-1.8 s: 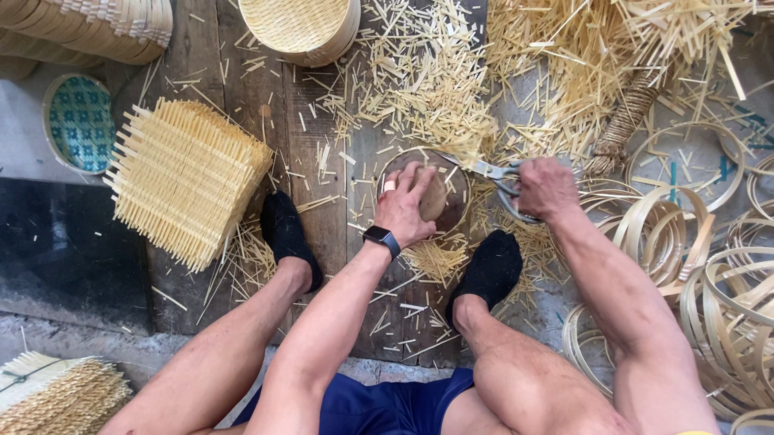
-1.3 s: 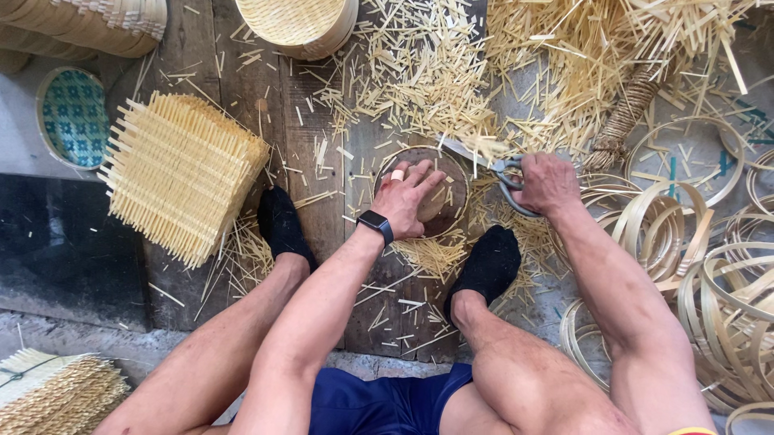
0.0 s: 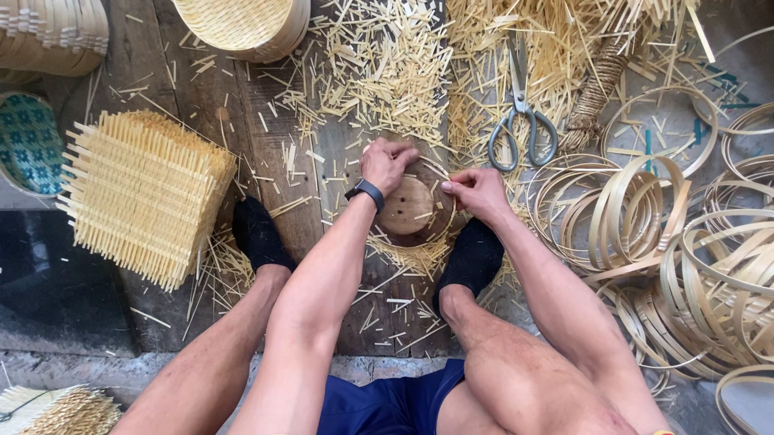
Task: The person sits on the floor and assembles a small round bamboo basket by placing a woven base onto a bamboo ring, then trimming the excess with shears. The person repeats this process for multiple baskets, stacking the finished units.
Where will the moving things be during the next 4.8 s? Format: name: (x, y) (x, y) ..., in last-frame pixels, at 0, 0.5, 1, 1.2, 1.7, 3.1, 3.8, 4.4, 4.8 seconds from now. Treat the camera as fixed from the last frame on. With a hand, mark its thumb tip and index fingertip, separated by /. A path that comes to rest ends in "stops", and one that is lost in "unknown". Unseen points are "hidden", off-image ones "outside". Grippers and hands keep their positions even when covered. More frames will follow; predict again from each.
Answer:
round wooden mold: (408, 202) (408, 198) (415, 176) (414, 176) (435, 166) (441, 191) (438, 202) stops
round woven bamboo basket: (408, 201) (404, 204) (412, 184) (409, 186) (403, 173) (359, 92) (459, 147) (458, 138) (394, 111)
left hand: (410, 149)/(400, 145) (369, 189)/(361, 185) (395, 215)/(398, 215) (387, 209)/(392, 207) (400, 168)/(401, 147) (366, 173)/(381, 145) (416, 225)/(438, 196) (417, 220)/(438, 190) (377, 172)/(395, 153)
right hand: (445, 187)/(453, 185) (449, 202)/(452, 202) (445, 204)/(443, 206) (445, 202)/(450, 203) (419, 190)/(449, 159) (434, 228)/(454, 167) (523, 145)/(506, 126) (519, 146)/(505, 129) (519, 153)/(500, 133)

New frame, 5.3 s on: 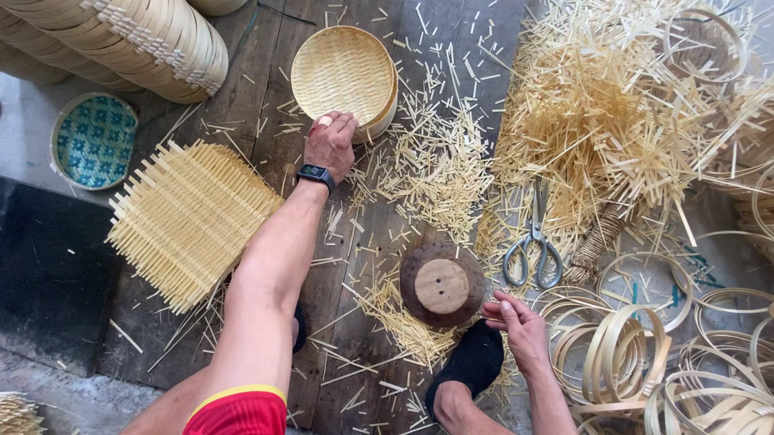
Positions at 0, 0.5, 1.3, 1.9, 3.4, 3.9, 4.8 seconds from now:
round wooden mold: (441, 284) (441, 284) (443, 258) (452, 256) (429, 243) hidden hidden
round woven bamboo basket: (343, 77) (345, 74) (360, 79) stops
woven bamboo base mat: hidden hidden hidden (149, 226) (172, 199) (408, 227) (439, 249)
left hand: (345, 131)/(356, 119) (341, 126)/(357, 111) (377, 143)/(389, 135) (168, 107)/(192, 105) (119, 229)/(121, 235) (339, 216)/(330, 200) (387, 239)/(376, 225)
right hand: (505, 302)/(496, 292) (474, 303)/(494, 277) (456, 268)/(449, 252) (470, 273)/(470, 267) (452, 288)/(447, 288) (501, 262)/(476, 257) (483, 274)/(496, 263)

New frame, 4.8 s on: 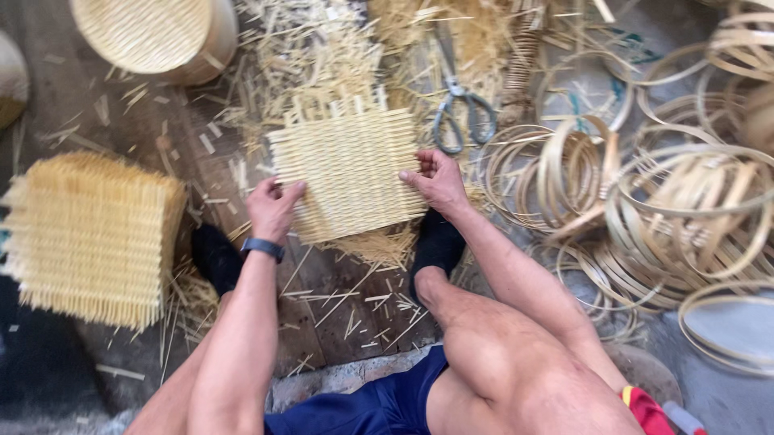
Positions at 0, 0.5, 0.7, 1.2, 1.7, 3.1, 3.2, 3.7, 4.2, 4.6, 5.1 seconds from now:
thin bamboo ring: hidden hidden (714, 177) (489, 213) (429, 295) (351, 209) (352, 216) (347, 175) (363, 172) stops
left hand: (303, 182)/(289, 173) (266, 174)/(236, 159) (257, 174)/(234, 161) (387, 206)/(393, 164) (342, 211)/(378, 226) (252, 179)/(279, 203) (256, 176)/(269, 207) (277, 174)/(278, 172) (317, 179)/(308, 169) (320, 180)/(301, 173) (319, 180)/(298, 175)
right hand: (411, 171)/(421, 154) (634, 197)/(653, 179) (677, 216)/(688, 211) (585, 244)/(583, 225) (377, 252)/(367, 239) (403, 137)/(427, 179) (405, 137)/(425, 179) (405, 162)/(407, 153) (412, 162)/(413, 154) (413, 165)/(426, 154) (413, 163)/(431, 149)

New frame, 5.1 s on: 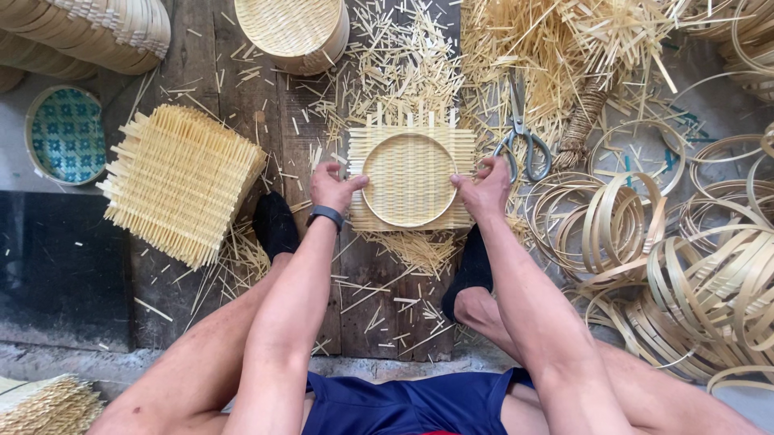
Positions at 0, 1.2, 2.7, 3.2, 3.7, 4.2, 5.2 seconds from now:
large metal shears: (518, 127) (518, 127) (518, 127) (518, 127) (518, 127) (518, 127) (501, 189)
woven bamboo base mat: (410, 175) (412, 173) (419, 180) (421, 188) (415, 186) (455, 166) (421, 177)
thin bamboo ring: (409, 179) (420, 178) (417, 189) (419, 195) (414, 192) (443, 167) (412, 186)
left hand: (365, 179)/(346, 171) (375, 176)/(369, 174) (414, 142)/(411, 145) (397, 145)/(392, 149) (383, 160)/(381, 163) (419, 184)/(417, 173) (421, 226)/(432, 169)
right hand: (455, 178)/(473, 170) (461, 174)/(468, 171) (431, 133)/(429, 157) (432, 138)/(435, 169) (446, 133)/(449, 152) (570, 179)/(581, 187) (491, 208)/(514, 202)

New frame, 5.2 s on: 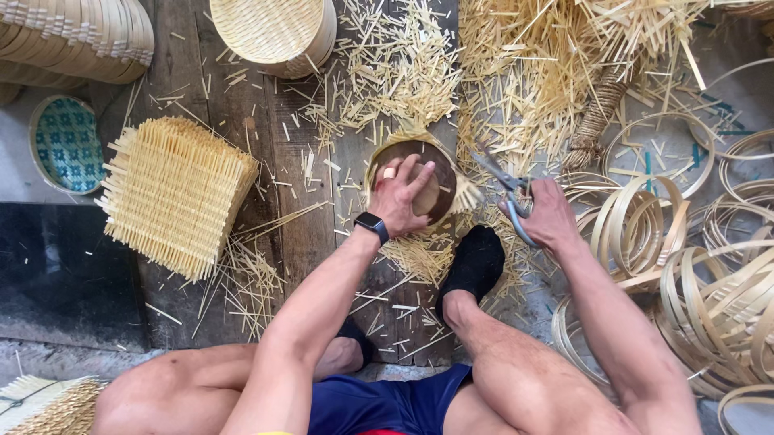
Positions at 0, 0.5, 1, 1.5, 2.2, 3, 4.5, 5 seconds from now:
large metal shears: (512, 185) (495, 178) (488, 172) (483, 171) (479, 176) (478, 174) (481, 175) (474, 174)
round wooden mold: (412, 182) (414, 184) (420, 190) (417, 189) (413, 196) (413, 193) (407, 195) (408, 200)
woven bamboo base mat: (412, 179) (415, 182) (420, 190) (417, 189) (413, 196) (413, 193) (407, 195) (408, 200)
thin bamboo ring: (412, 181) (415, 183) (420, 190) (417, 189) (413, 196) (413, 193) (407, 195) (408, 200)
left hand: (423, 223)/(432, 164) (430, 212)/(413, 156) (417, 226)/(429, 168) (432, 213)/(404, 163) (423, 206)/(367, 133) (424, 221)/(399, 165) (433, 218)/(402, 163) (417, 232)/(425, 175)
right hand: (500, 204)/(529, 196) (493, 191)/(522, 187) (499, 189)/(522, 176) (493, 190)/(517, 173) (483, 194)/(513, 173) (490, 184)/(511, 177) (493, 188)/(512, 177) (486, 196)/(509, 176)

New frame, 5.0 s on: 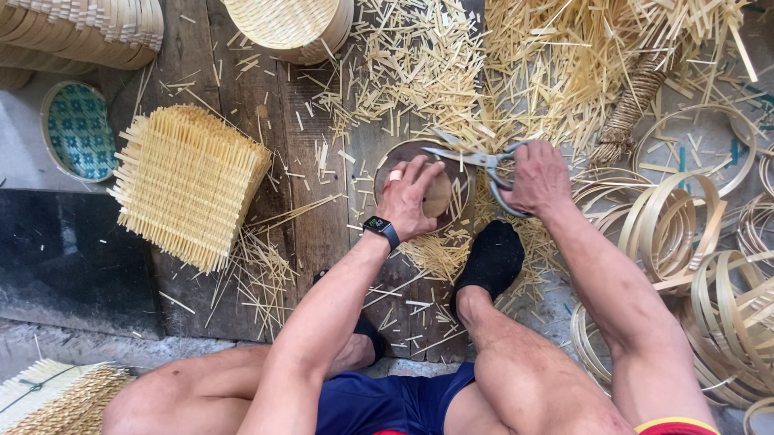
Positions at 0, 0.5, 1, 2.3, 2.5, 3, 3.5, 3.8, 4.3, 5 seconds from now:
large metal shears: (491, 161) (487, 159) (564, 112) (557, 111) stops
round wooden mold: (422, 188) (427, 187) (430, 186) (437, 192) (439, 186) (443, 181) (458, 186) (515, 185) (487, 192) (443, 180)
woven bamboo base mat: (422, 188) (427, 187) (430, 185) (437, 193) (439, 185) (434, 166) (443, 170) (405, 163) (415, 111) outside
thin bamboo ring: (422, 188) (427, 187) (430, 185) (437, 193) (439, 185) (434, 166) (443, 170) (405, 163) (415, 111) outside
left hand: (431, 222)/(439, 163) (435, 230)/(457, 180) (424, 144)/(412, 134) (393, 180)/(393, 179) (404, 205)/(410, 207) (409, 193)/(411, 184) (416, 161)/(422, 156) (368, 128)/(370, 143) (414, 161)/(423, 149) (290, 43)/(302, 33)
right hand: (503, 183)/(528, 162) (501, 183)/(523, 157) (532, 164)/(565, 139) (479, 199)/(480, 197) (472, 208)/(471, 211) (466, 192)/(494, 166) (463, 206)/(485, 169) (543, 199)/(522, 170) (506, 208)/(495, 183) (496, 178)/(476, 182)

